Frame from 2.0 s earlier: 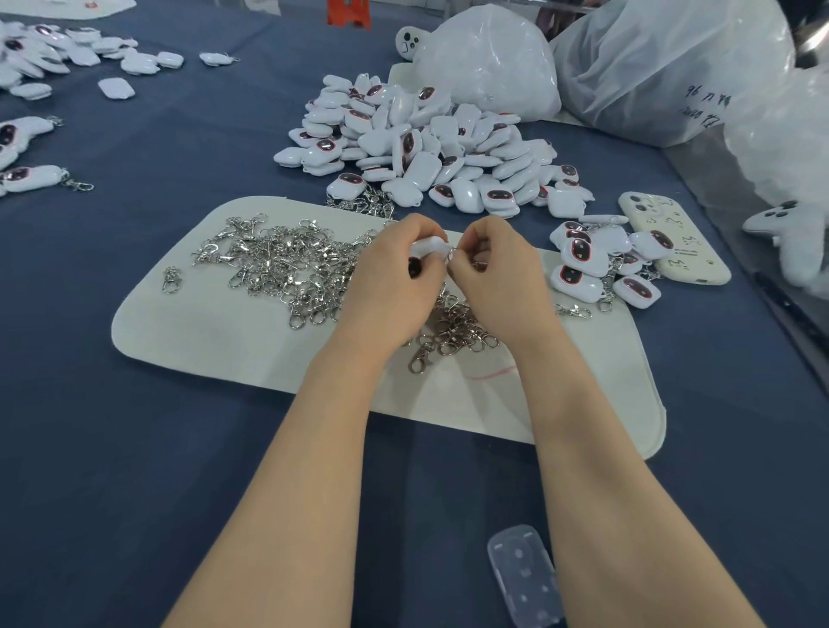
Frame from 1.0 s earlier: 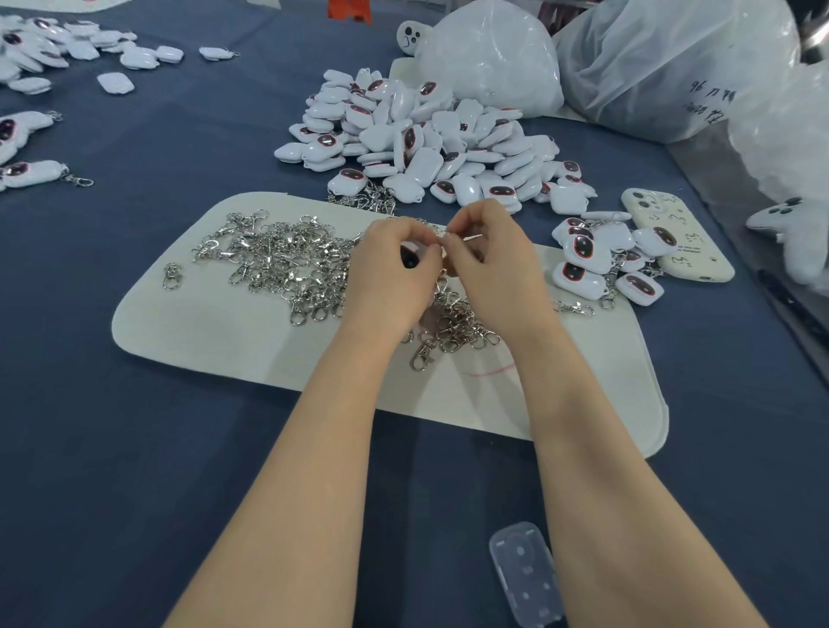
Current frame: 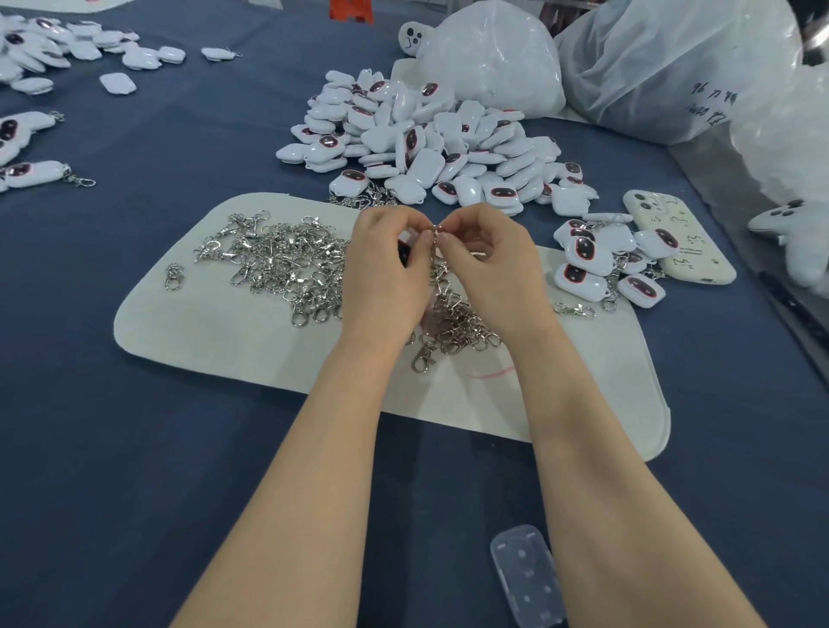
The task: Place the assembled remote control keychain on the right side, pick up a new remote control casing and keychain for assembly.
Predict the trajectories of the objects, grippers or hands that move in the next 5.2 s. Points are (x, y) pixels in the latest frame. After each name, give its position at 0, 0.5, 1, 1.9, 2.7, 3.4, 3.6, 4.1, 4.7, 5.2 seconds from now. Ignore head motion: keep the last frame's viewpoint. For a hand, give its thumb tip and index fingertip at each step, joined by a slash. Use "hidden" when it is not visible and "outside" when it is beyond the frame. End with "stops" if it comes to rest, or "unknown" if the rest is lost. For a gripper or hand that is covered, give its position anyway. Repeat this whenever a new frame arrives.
white remote casing with dark red button: (405, 247) (401, 243) (395, 247) (404, 240) (395, 231) (395, 232) (399, 234) (406, 245) (401, 232) (400, 229)
left hand: (423, 231)/(428, 228) (417, 229)/(426, 228) (416, 225)/(429, 225) (431, 246)/(428, 228) (433, 232)/(434, 240) (425, 224)/(420, 242) (426, 224)/(425, 249) (437, 236)/(442, 238) (430, 232)/(434, 237) (426, 234)/(427, 238)
right hand: (439, 235)/(437, 229) (436, 238)/(432, 235) (444, 234)/(439, 224) (455, 234)/(457, 229) (451, 244)/(448, 227) (443, 247)/(432, 233) (442, 243)/(427, 236) (448, 230)/(449, 228) stops

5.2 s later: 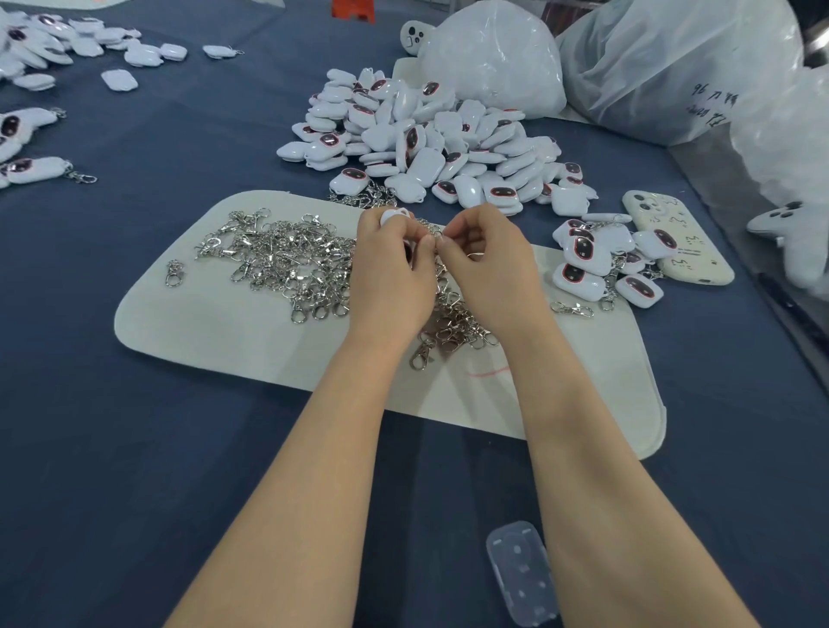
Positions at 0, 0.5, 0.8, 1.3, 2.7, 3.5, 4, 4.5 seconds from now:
white remote casing with dark red button: (399, 228) (399, 227) (399, 229) (398, 238) (395, 226) (419, 239) (419, 252) (417, 255)
left hand: (425, 232)/(426, 237) (424, 232)/(425, 237) (423, 236)/(423, 237) (421, 229)/(424, 235) (420, 225)/(424, 230) (415, 231)/(408, 196) (433, 244)/(422, 224) (427, 242)/(425, 225)
right hand: (439, 240)/(444, 231) (439, 239)/(442, 232) (437, 242)/(441, 235) (437, 242)/(440, 238) (434, 237)/(437, 232) (465, 236)/(464, 235) (452, 245)/(449, 245) (451, 257)/(445, 254)

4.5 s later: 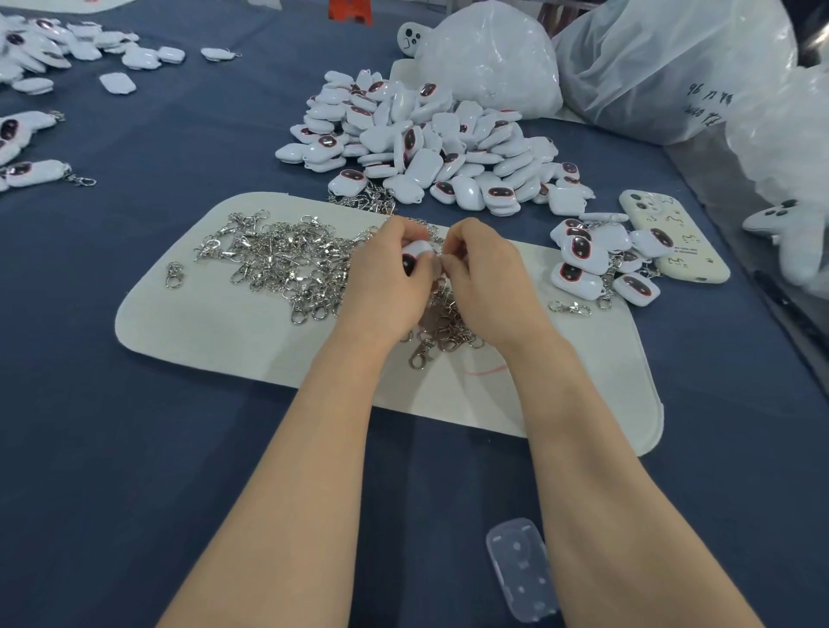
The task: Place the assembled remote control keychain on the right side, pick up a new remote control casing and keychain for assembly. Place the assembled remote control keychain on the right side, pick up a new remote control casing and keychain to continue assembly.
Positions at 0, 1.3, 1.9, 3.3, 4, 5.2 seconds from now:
white remote casing with dark red button: (416, 255) (427, 239) (425, 226) (419, 232) (419, 231) (408, 228)
silver keychain clasp: (439, 262) (449, 225) (458, 226) (452, 242) (451, 220) (449, 236)
left hand: (425, 243)/(423, 225) (425, 227)/(416, 209) (429, 218)/(438, 226) (426, 230)/(426, 228) (425, 226)/(437, 226) (413, 221)/(418, 218)
right hand: (450, 256)/(443, 254) (447, 227)/(441, 229) (469, 209)/(462, 212) (469, 230)/(451, 227) (460, 215)/(451, 216) (453, 233)/(443, 236)

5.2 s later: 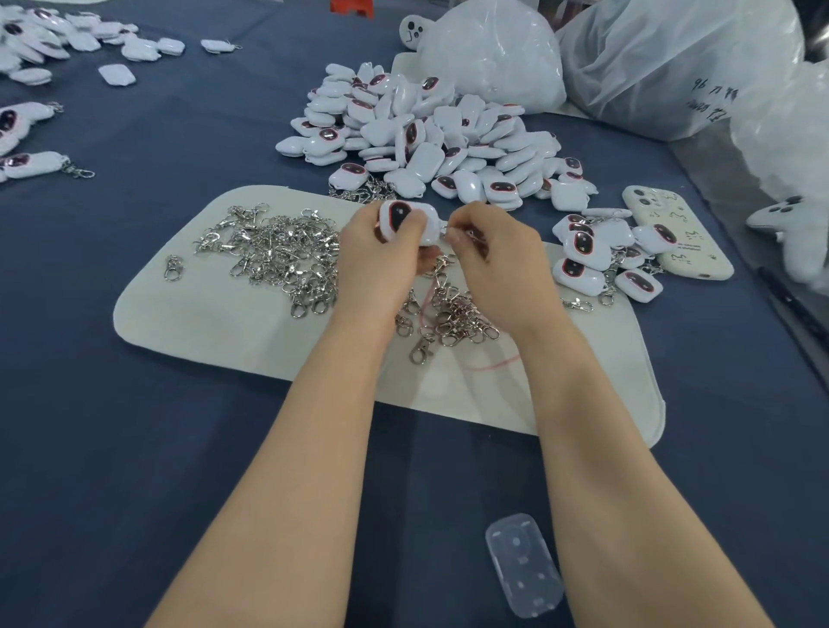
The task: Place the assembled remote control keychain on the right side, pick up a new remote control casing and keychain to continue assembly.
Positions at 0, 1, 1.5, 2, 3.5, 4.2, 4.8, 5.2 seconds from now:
white remote casing with dark red button: (409, 221) (647, 234) (694, 292) stops
silver keychain clasp: (451, 230) (597, 275) (666, 296) stops
white remote casing with dark red button: (500, 188) (500, 188) (488, 183) (476, 178) (402, 202) (392, 204) (400, 205) (396, 214)
silver keychain clasp: hidden hidden hidden hidden (460, 220) (451, 245) (454, 245) (448, 250)
left hand: (415, 215)/(420, 212) (516, 227)/(523, 225) (484, 154)/(488, 149) (486, 172)/(477, 169) (462, 217)/(456, 212) (434, 214)/(434, 217) (447, 213)/(446, 218) (440, 218)/(443, 223)
right hand: (455, 227)/(444, 230) (631, 233)/(667, 223) (487, 189)/(488, 167) (508, 179)/(501, 165) (476, 210)/(473, 195) (455, 223)/(438, 215) (463, 210)/(454, 205) (453, 219)/(445, 215)

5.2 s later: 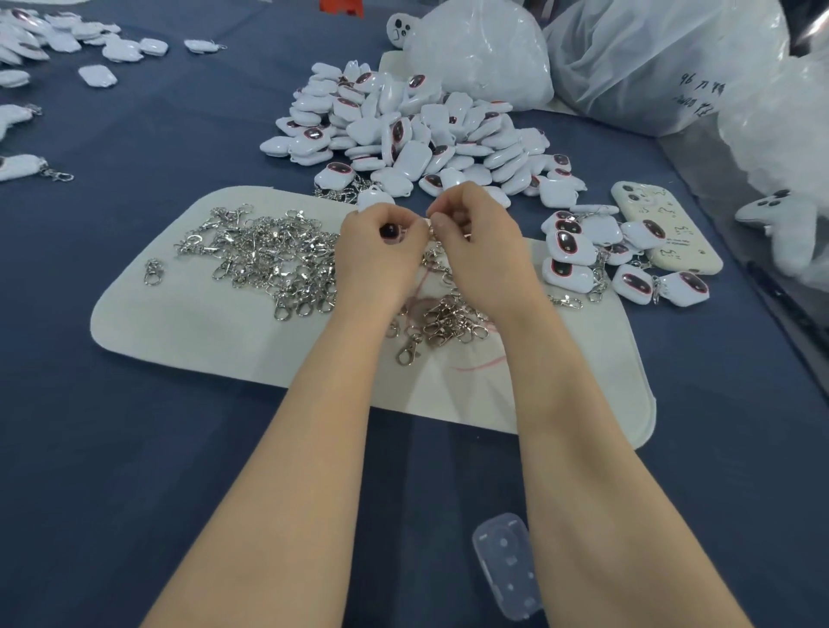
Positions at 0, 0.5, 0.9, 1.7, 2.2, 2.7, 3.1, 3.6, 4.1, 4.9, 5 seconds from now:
white remote casing with dark red button: (381, 212) (391, 210) (393, 210) (390, 207) (380, 206) (382, 207) (386, 207) (389, 211) (428, 223) (403, 217) (406, 220)
silver keychain clasp: (434, 249) (439, 249) (440, 245) (438, 247) (433, 247) (431, 247) (431, 252) (438, 251) (450, 256) (433, 254) (436, 254)
left hand: (425, 216)/(429, 220) (438, 212)/(446, 223) (433, 221)/(443, 230) (423, 218)/(431, 222) (417, 217)/(420, 221) (413, 217)/(417, 223) (410, 221)/(413, 224) (428, 219)/(431, 223) (440, 221)/(426, 216) (414, 214)/(405, 208) (416, 216)/(407, 209)
right hand: (439, 217)/(430, 212) (448, 214)/(438, 204) (456, 211)/(446, 193) (438, 219)/(437, 212) (432, 223)/(433, 216) (431, 229)/(434, 222) (428, 235)/(431, 228) (448, 223)/(443, 219) (462, 222)/(456, 217) (445, 238)/(436, 229) (451, 232)/(445, 224)

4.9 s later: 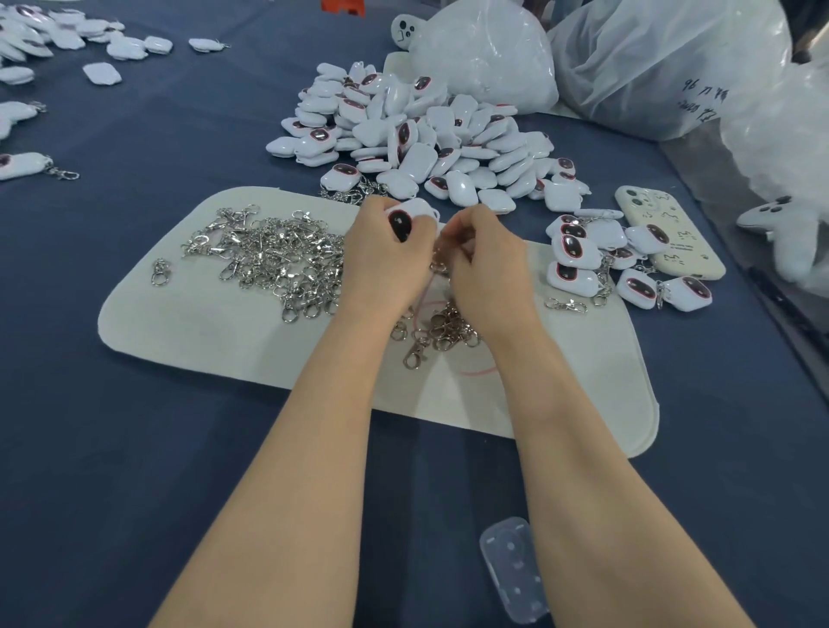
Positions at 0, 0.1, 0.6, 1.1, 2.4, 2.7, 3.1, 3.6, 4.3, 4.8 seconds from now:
white remote casing with dark red button: (411, 220) (414, 224) (400, 217) (392, 215) (395, 216) (394, 216) (394, 216) (401, 227) (422, 223) (419, 226)
left hand: (422, 218)/(413, 212) (424, 219)/(415, 212) (430, 225)/(437, 224) (422, 221)/(428, 225) (423, 221)/(427, 225) (422, 221)/(426, 222) (422, 222)/(426, 223) (422, 223)/(428, 226) (426, 200)/(413, 184) (418, 205)/(413, 202)
right hand: (452, 242)/(443, 233) (458, 235)/(453, 227) (447, 224)/(449, 220) (437, 225)/(441, 221) (439, 227)/(440, 223) (437, 228)/(441, 223) (438, 225)/(442, 220) (437, 237)/(444, 228) (457, 228)/(457, 226) (453, 229)/(453, 227)

